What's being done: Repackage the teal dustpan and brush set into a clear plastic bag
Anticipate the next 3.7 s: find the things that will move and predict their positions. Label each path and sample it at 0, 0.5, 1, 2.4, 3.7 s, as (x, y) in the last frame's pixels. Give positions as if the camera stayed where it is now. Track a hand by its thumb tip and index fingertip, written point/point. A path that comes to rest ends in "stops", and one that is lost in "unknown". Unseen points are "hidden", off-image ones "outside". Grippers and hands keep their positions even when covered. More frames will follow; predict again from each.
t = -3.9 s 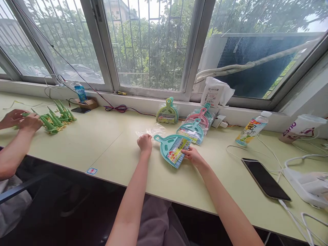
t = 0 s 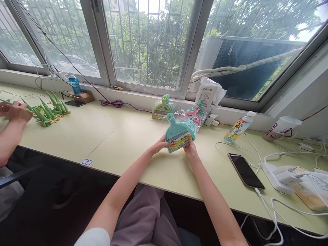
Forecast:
left hand: (173, 145)/(173, 132) (177, 147)/(175, 139) (176, 142)/(166, 129) (165, 131)/(157, 126) (168, 137)/(169, 132)
right hand: (187, 135)/(186, 136) (181, 138)/(185, 137) (181, 138)/(185, 137) (179, 139)/(182, 137) (187, 136)/(184, 136)

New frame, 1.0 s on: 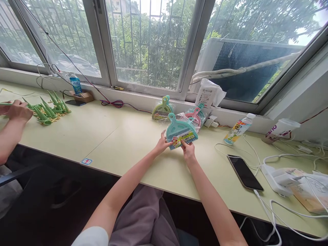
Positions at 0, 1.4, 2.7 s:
left hand: (176, 142)/(166, 130) (165, 131)/(158, 127) (168, 137)/(169, 133)

